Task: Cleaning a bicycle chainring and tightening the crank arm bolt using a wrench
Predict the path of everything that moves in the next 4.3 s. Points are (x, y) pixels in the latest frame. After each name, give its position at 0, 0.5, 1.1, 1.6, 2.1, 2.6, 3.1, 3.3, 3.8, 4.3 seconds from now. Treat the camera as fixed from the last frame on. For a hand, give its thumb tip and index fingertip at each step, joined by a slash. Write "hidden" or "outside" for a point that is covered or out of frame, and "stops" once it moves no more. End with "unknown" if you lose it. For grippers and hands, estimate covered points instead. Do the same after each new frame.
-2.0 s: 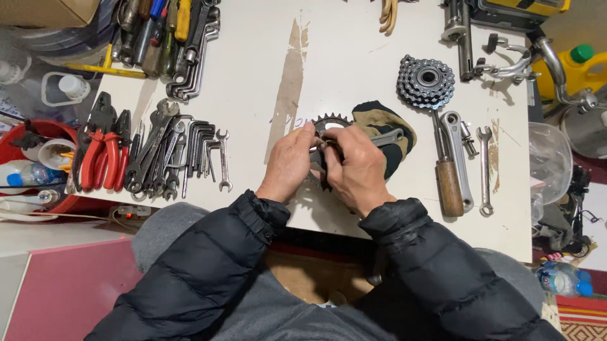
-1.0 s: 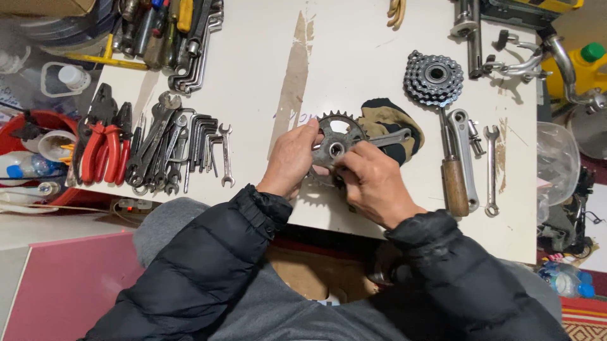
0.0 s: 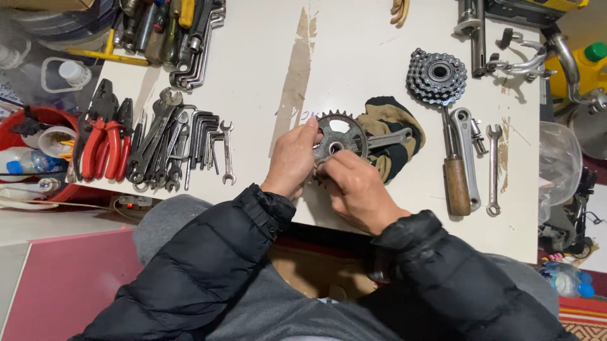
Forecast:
camouflage cleaning rag: (389, 137) (379, 148) (377, 149) (380, 141) (382, 140) (383, 139) (381, 146) (379, 151) (383, 145) (382, 144)
left hand: (309, 119)/(316, 128) (314, 116)/(318, 134) (326, 129)/(319, 140) stops
right hand: (327, 173)/(322, 177) (363, 171)/(360, 155) (362, 165)/(364, 160) (363, 139)/(362, 138) (364, 145)/(364, 140) (361, 129)/(358, 126) (372, 163)/(376, 161) (375, 164)/(376, 159) (367, 150)/(361, 143) (366, 151)/(363, 144)

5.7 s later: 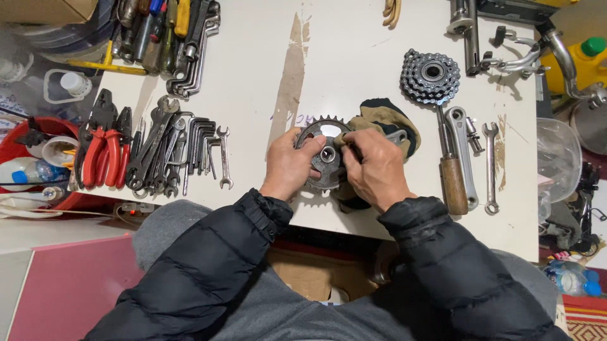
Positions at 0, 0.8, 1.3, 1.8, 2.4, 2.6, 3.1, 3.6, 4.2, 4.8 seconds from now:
left hand: (321, 135)/(315, 144) (320, 136)/(316, 142) (311, 125)/(318, 142) (312, 124)/(318, 144) (309, 125)/(315, 145) (309, 126)/(314, 146) (312, 127)/(316, 143) (325, 144)/(318, 143) (321, 139)/(318, 144) (321, 136)/(317, 144)
right hand: (345, 146)/(345, 141) (342, 164)/(338, 162) (331, 143)/(323, 145) (347, 159)/(345, 161) (329, 145)/(326, 141) (342, 152)/(340, 148) (344, 146)/(340, 142) (343, 146)/(340, 142) (356, 173)/(353, 173) (363, 155)/(362, 156)

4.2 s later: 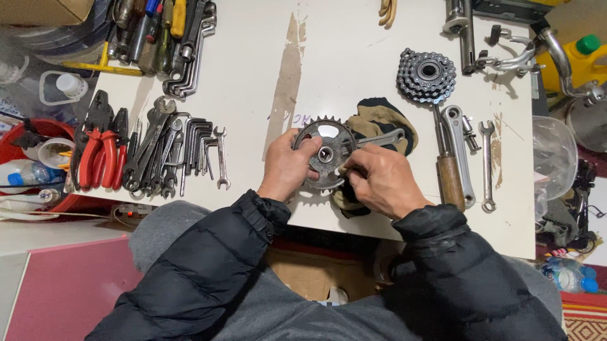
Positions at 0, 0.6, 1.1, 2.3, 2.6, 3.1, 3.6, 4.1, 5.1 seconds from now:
camouflage cleaning rag: (376, 145) (374, 142) (373, 143) (376, 139) (377, 139) (375, 140) (375, 149) (390, 161) (383, 135)
right hand: (352, 171)/(349, 171) (359, 153)/(358, 154) (364, 154)/(363, 153) (361, 138)/(357, 140) (355, 135)/(356, 139) (362, 143)/(362, 144) (371, 150)/(375, 149) (396, 158)/(418, 136) (397, 148)/(398, 139)

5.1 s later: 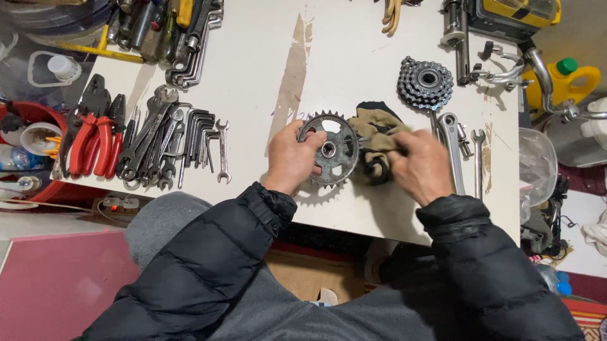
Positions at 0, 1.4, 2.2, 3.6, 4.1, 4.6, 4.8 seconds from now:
chainring with crank arm: (328, 149) (340, 136) (375, 106) (351, 124) (340, 127) (338, 134) (349, 124)
camouflage cleaning rag: (378, 142) (366, 136) (390, 150) (340, 185) (348, 167) (343, 168) (331, 176)
left hand: (321, 134)/(317, 141) (343, 114)/(339, 117) (355, 102)/(373, 103) (327, 98)/(347, 117) (335, 119)/(347, 132) (342, 122)/(355, 134) (342, 123)/(353, 135)
right hand: (391, 155)/(392, 147) (359, 141)/(366, 98) (404, 103)/(410, 107) (345, 129)/(345, 112) (374, 121)/(377, 102) (366, 114)/(369, 103) (333, 142)/(336, 132)

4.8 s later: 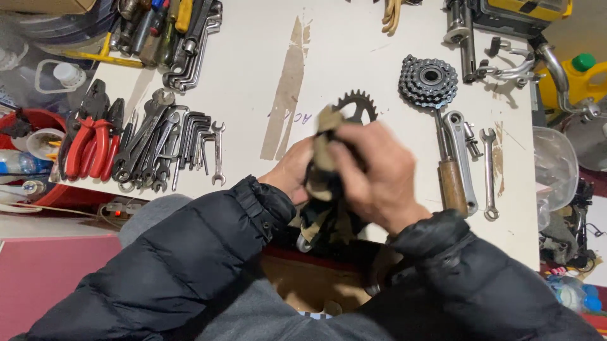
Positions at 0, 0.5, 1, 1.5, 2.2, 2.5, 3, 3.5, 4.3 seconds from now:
chainring with crank arm: (349, 128) (343, 131) (343, 138) (347, 138) (341, 138) (343, 135) (349, 121) (347, 121) (344, 123)
camouflage cleaning rag: (330, 180) (353, 161) (348, 165) (360, 164) (349, 168) (339, 170) (326, 175) (322, 176) (316, 182)
left hand: (341, 127)/(353, 139) (340, 128)/(352, 128) (345, 137)/(355, 133) (345, 135)/(351, 137) (344, 132)/(355, 123) (342, 134)/(355, 122) (340, 134)/(349, 122) (332, 127)/(339, 129) (320, 115)/(333, 126)
right hand: (331, 145)/(334, 135) (378, 109)/(380, 89) (370, 110)/(370, 98) (399, 99)/(393, 91) (363, 118)/(366, 111) (358, 126)/(355, 120) (334, 141)/(329, 129) (332, 148)/(325, 141) (324, 156)/(318, 153)

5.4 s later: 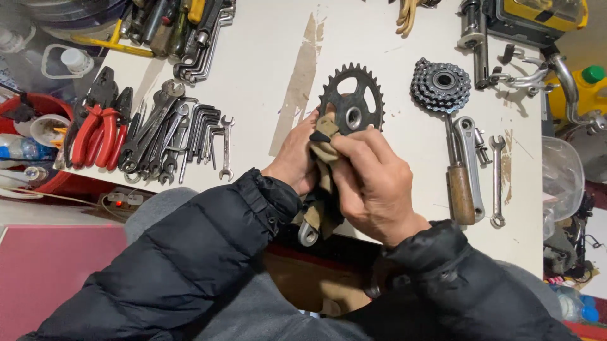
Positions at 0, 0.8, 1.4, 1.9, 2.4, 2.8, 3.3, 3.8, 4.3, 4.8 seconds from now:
chainring with crank arm: (352, 116) (341, 105) (335, 96) (331, 97) (332, 98) (338, 102) (336, 101) (339, 106) stops
camouflage cleaning rag: (323, 173) (331, 169) (333, 158) (328, 158) (342, 151) (351, 164) (343, 164) (350, 164) (342, 160) (332, 172)
left hand: (324, 108)/(338, 112) (327, 103)/(336, 114) (310, 95)/(325, 109) (308, 91)/(322, 102) (311, 101)/(324, 113) (316, 97)/(334, 109) (314, 98)/(329, 111) (317, 103)/(335, 111) stops
right hand: (335, 154)/(326, 147) (345, 146)/(340, 139) (350, 135)/(343, 128) (337, 149)/(331, 135) (342, 148)/(356, 110) (381, 126)/(370, 113) (380, 141)/(366, 127) (379, 123)/(379, 116) (362, 134)/(358, 124) (344, 147)/(339, 141)

